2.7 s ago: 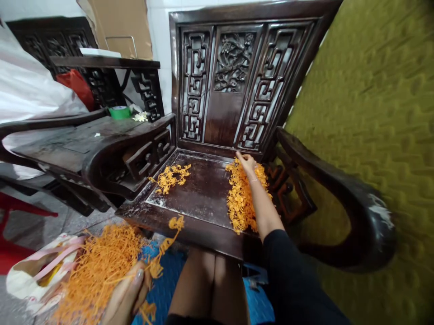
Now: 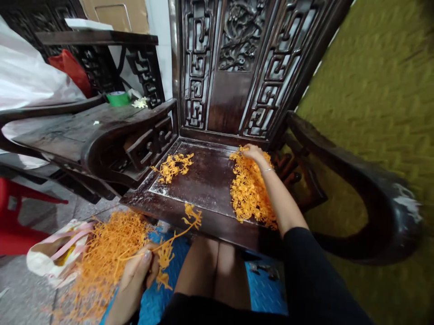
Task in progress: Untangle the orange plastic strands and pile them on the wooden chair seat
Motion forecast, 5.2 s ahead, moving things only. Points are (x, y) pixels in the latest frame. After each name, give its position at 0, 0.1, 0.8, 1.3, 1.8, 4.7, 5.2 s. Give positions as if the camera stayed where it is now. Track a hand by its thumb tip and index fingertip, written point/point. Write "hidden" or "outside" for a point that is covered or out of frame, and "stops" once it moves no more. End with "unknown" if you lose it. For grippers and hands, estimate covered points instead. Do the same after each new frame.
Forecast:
orange plastic branched strand bunch: (163, 252) (166, 248) (148, 288) (174, 276) (160, 260) (162, 264) (167, 295)
left hand: (149, 247)/(151, 272) (153, 241)/(155, 265) (136, 285)/(139, 309) (162, 277)/(173, 294) (146, 257)/(153, 275) (136, 244)/(151, 239) (140, 258)/(158, 250)
right hand: (244, 145)/(244, 147) (240, 147)/(242, 148) (174, 226)/(184, 248) (199, 194)/(199, 216) unknown

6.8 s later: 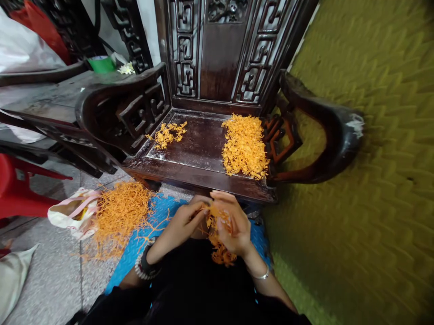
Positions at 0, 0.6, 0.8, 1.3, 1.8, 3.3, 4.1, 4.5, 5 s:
orange plastic branched strand bunch: (218, 231) (207, 262) (204, 265) (207, 229) (201, 217) (189, 209) (208, 238) (166, 219) (184, 191)
left hand: (208, 210)/(211, 217) (180, 268)/(173, 265) (170, 272)/(157, 274) (182, 225)/(184, 221) (181, 199)/(182, 210) (175, 207)/(185, 201) (215, 240)/(216, 256) (169, 222)/(165, 238) (182, 182)/(191, 192)
right hand: (213, 217)/(215, 194) (225, 270)/(229, 267) (228, 274)/(219, 264) (200, 202)/(196, 219) (221, 194)/(206, 185) (213, 185)/(213, 190) unknown

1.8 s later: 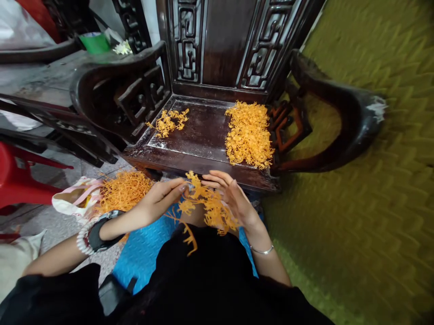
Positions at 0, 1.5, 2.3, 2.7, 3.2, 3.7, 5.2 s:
orange plastic branched strand bunch: (207, 204) (194, 196) (213, 224) (171, 206) (188, 179) (195, 194) (199, 288)
left hand: (186, 186)/(186, 197) (179, 194)/(189, 189) (221, 226)/(222, 241) (174, 209)/(171, 225) (187, 170)/(196, 180) (188, 175)/(205, 178) (184, 297)/(167, 294)
right hand: (228, 182)/(211, 174) (218, 173)/(218, 178) unknown

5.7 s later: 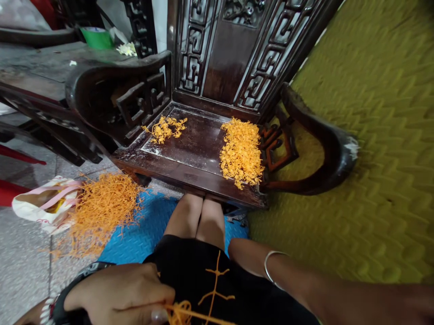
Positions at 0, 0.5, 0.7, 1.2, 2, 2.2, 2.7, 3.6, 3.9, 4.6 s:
orange plastic branched strand bunch: (183, 311) (189, 269) (210, 236) (205, 207) (202, 247) (198, 236) (201, 233) (201, 241) (212, 244) (202, 263)
left hand: (164, 323)/(148, 323) (173, 262)/(178, 273) (196, 237)/(205, 213) (213, 209)/(211, 222) (202, 230)/(188, 249) (190, 218)/(176, 239) (196, 222)/(182, 242) (200, 222)/(188, 234) (211, 226)/(201, 246) (190, 239)/(176, 267)

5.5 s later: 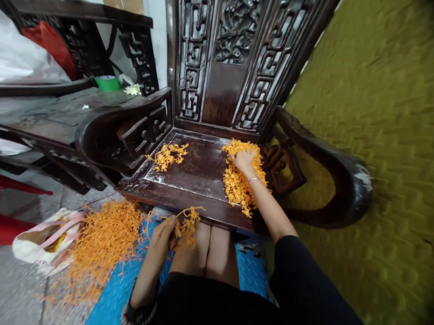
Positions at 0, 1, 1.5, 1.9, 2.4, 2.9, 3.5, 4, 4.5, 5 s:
orange plastic branched strand bunch: (186, 227) (189, 250) (192, 228) (188, 239) (200, 251) (177, 323) (172, 297) (162, 273) (172, 251) (183, 270)
left hand: (176, 214)/(177, 233) (178, 234)/(180, 250) (164, 210)/(163, 216) (159, 228)/(168, 237) (201, 235)/(199, 250) (189, 295)/outside (183, 279)/(173, 309) (155, 271)/(150, 300) (170, 246)/(170, 272) (184, 271)/(172, 296)
right hand: (233, 155)/(235, 158) (263, 155)/(258, 156) (219, 178)/(215, 172) (191, 233)/(194, 235) (202, 222)/(201, 228) (221, 265)/(206, 265) (213, 239)/(220, 255) (241, 181)/(238, 195) (248, 161)/(249, 155) (207, 233)/(194, 207)

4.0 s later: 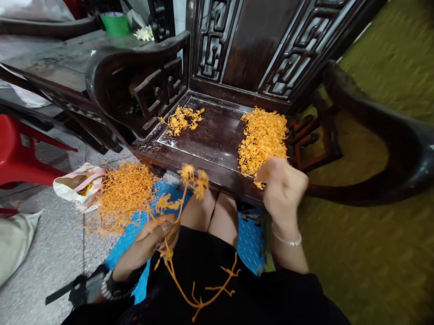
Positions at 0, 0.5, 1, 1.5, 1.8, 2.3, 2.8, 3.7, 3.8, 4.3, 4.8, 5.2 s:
orange plastic branched strand bunch: (175, 221) (185, 205) (195, 221) (200, 226) (204, 246) (204, 269) (203, 261) (201, 250) (208, 266) (207, 284) (212, 259) (224, 228)
left hand: (170, 218)/(165, 239) (183, 201)/(182, 221) (195, 223)/(183, 240) (189, 225)/(178, 243) (188, 248)/(175, 263) (176, 268)/(165, 281) unknown
right hand: (267, 147)/(259, 162) (273, 132)/(276, 126) (224, 190)/(210, 167) (231, 187)/(233, 188) (293, 200)/(265, 222) unknown

